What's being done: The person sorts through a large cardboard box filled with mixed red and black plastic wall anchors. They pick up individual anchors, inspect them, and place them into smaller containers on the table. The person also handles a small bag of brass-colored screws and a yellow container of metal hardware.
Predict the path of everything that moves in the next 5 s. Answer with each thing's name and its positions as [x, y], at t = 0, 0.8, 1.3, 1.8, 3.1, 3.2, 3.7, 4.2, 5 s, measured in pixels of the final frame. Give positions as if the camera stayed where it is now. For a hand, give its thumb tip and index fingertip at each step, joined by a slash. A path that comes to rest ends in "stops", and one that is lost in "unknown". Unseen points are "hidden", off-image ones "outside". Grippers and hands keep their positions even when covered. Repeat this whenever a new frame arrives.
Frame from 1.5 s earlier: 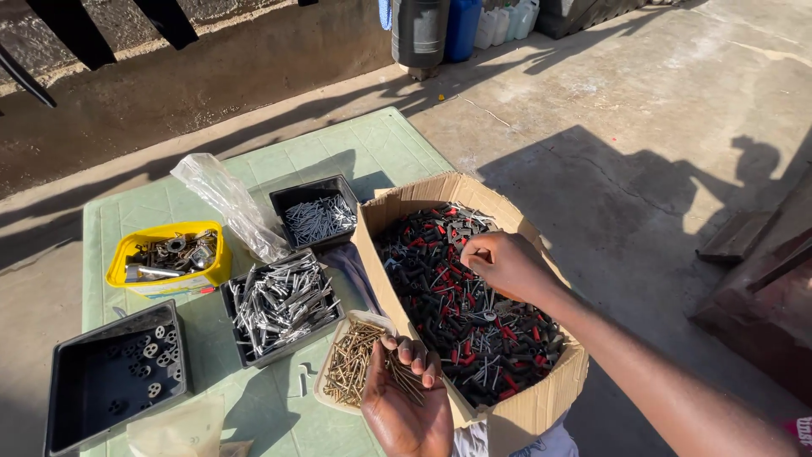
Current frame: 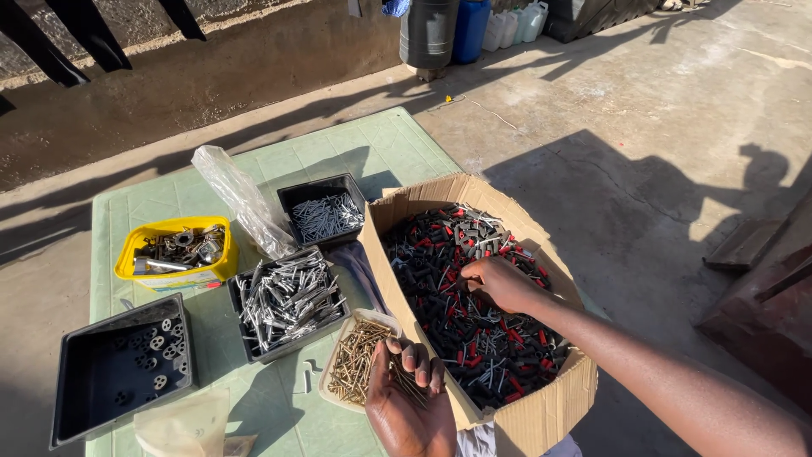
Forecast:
red plastic wall anchor: hidden hidden hidden hidden hidden hidden [484, 292] [472, 335] hidden
left hand: [381, 345]/[395, 349] [386, 345]/[398, 350] [382, 346]/[394, 352] [387, 344]/[400, 353] [400, 341]/[417, 350] [399, 341]/[416, 352] [429, 331]/[442, 346] [483, 340]/[484, 339] [480, 343]/[480, 349]
right hand: [474, 282]/[486, 279] [465, 293]/[456, 283] [470, 305]/[456, 309] [493, 241]/[503, 246] [490, 267]/[485, 272] [490, 269]/[484, 273] [484, 273]/[480, 275] [475, 314]/[473, 318] [476, 337]/[469, 334]

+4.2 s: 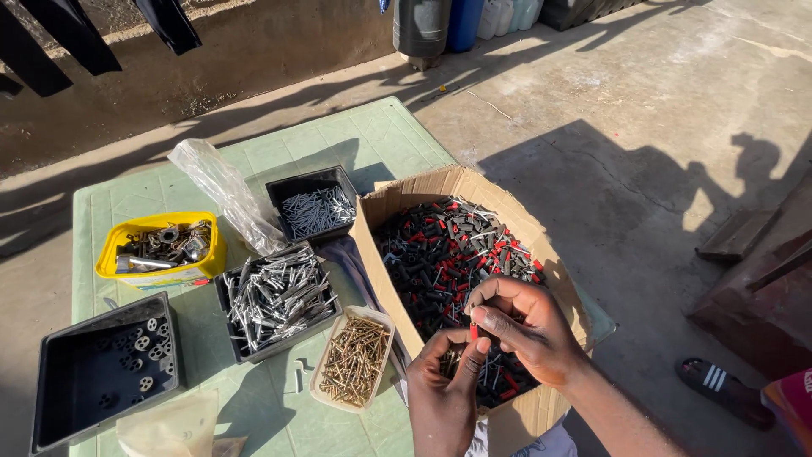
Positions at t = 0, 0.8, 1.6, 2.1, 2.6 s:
left hand: [485, 338]/[486, 337] [481, 341]/[481, 347] [392, 339]/[422, 364] [370, 348]/[394, 310] [370, 350]/[384, 329]
right hand: [477, 311]/[474, 315] [477, 334]/[470, 332] [519, 279]/[510, 281] [490, 310]/[480, 276] [424, 351]/[385, 332]

